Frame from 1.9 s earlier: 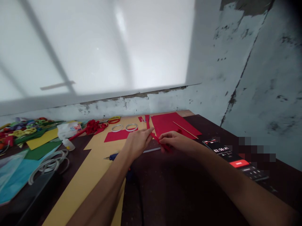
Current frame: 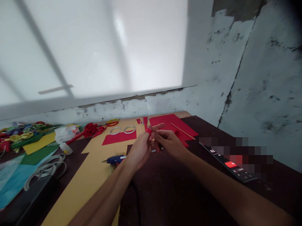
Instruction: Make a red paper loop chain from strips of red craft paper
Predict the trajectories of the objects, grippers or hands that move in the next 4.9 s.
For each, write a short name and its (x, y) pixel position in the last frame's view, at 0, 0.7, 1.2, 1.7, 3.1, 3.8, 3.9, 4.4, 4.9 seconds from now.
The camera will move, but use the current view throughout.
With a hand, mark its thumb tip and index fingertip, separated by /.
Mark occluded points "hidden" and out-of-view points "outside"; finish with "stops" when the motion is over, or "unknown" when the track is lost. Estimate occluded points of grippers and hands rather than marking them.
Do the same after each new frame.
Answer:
red paper strip: (149, 131) (149, 132) (150, 135) (151, 135) (153, 136) (155, 139) (154, 139) (154, 134) (153, 134)
left hand: (151, 124)/(165, 126) (150, 124)/(167, 128) (152, 135)/(156, 126) (150, 133)/(151, 140) (153, 133)/(156, 142) (153, 137)/(156, 129) (153, 137)/(156, 130) (156, 131)/(162, 128) (155, 128)/(162, 126)

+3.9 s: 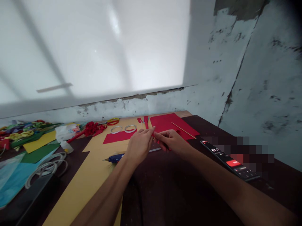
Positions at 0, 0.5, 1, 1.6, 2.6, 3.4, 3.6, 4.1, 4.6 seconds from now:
red paper strip: (156, 137) (156, 132) (155, 133) (156, 137) (159, 146) (159, 146) (160, 145) stops
left hand: (154, 136)/(157, 128) (158, 130)/(163, 127) (157, 126)/(164, 125) (153, 128)/(155, 125) (157, 135)/(158, 133) stops
right hand: (154, 133)/(155, 144) (157, 130)/(160, 144) (154, 136)/(155, 140) (156, 132)/(156, 135) (158, 134)/(158, 133) stops

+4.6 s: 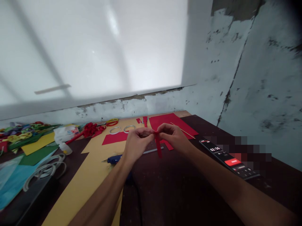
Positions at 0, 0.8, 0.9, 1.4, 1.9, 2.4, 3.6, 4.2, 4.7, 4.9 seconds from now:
red paper strip: (158, 143) (159, 141) (159, 141) (159, 141) (159, 140) (159, 139) (158, 137) (158, 136) stops

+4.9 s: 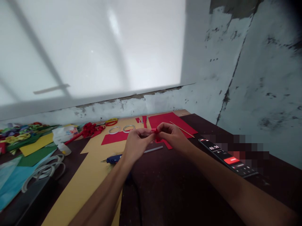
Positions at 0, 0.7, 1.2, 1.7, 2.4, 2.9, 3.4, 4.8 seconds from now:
red paper strip: (156, 133) (155, 135) (154, 137) (154, 141) (154, 142) (158, 140) (159, 136) (156, 136)

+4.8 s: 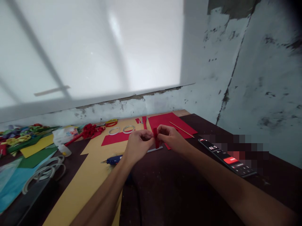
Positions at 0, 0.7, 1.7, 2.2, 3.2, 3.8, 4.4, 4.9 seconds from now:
red paper strip: (156, 137) (157, 138) (156, 143) (157, 143) (146, 145) (140, 131) (145, 129) (150, 129)
red paper loop chain: hidden hidden hidden hidden (166, 135) (163, 135) (151, 141) (155, 142)
left hand: (155, 139)/(156, 140) (154, 139)/(155, 139) (154, 140)/(156, 141) (153, 140)/(155, 140) (144, 136)/(142, 136) (141, 126)/(137, 127) (145, 125)/(141, 126) (149, 128)/(146, 126)
right hand: (157, 137)/(159, 136) (156, 138)/(158, 136) (157, 139)/(158, 137) (157, 139)/(157, 137) (170, 137)/(163, 135) (163, 128)/(160, 126) (155, 131)/(156, 129) (158, 126)/(156, 124)

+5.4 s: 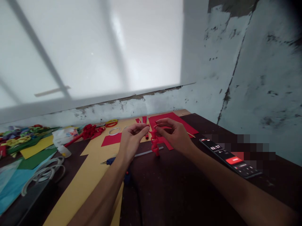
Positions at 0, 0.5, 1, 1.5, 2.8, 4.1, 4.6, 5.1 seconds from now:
red paper strip: (151, 129) (151, 129) (152, 129) (153, 130) (151, 128) (122, 118) (122, 119) (102, 115)
red paper loop chain: (155, 143) (155, 141) (156, 142) (157, 144) (155, 144) (125, 132) (125, 132) (112, 130)
blue hot glue gun: (114, 161) (114, 161) (114, 161) (114, 161) (114, 161) (115, 162) (115, 159) (130, 143)
left hand: (150, 128)/(149, 126) (149, 128)/(149, 128) (152, 131)/(151, 130) (154, 132)/(154, 131) (151, 131)/(150, 127) (118, 119)/(117, 114) (119, 119)/(118, 115) (101, 116)/(101, 112)
right hand: (157, 128)/(156, 124) (156, 130)/(154, 126) (156, 131)/(154, 129) (157, 132)/(154, 130) (157, 133)/(156, 128) (119, 175)/(127, 162) (122, 170)/(125, 155) (137, 151)/(139, 143)

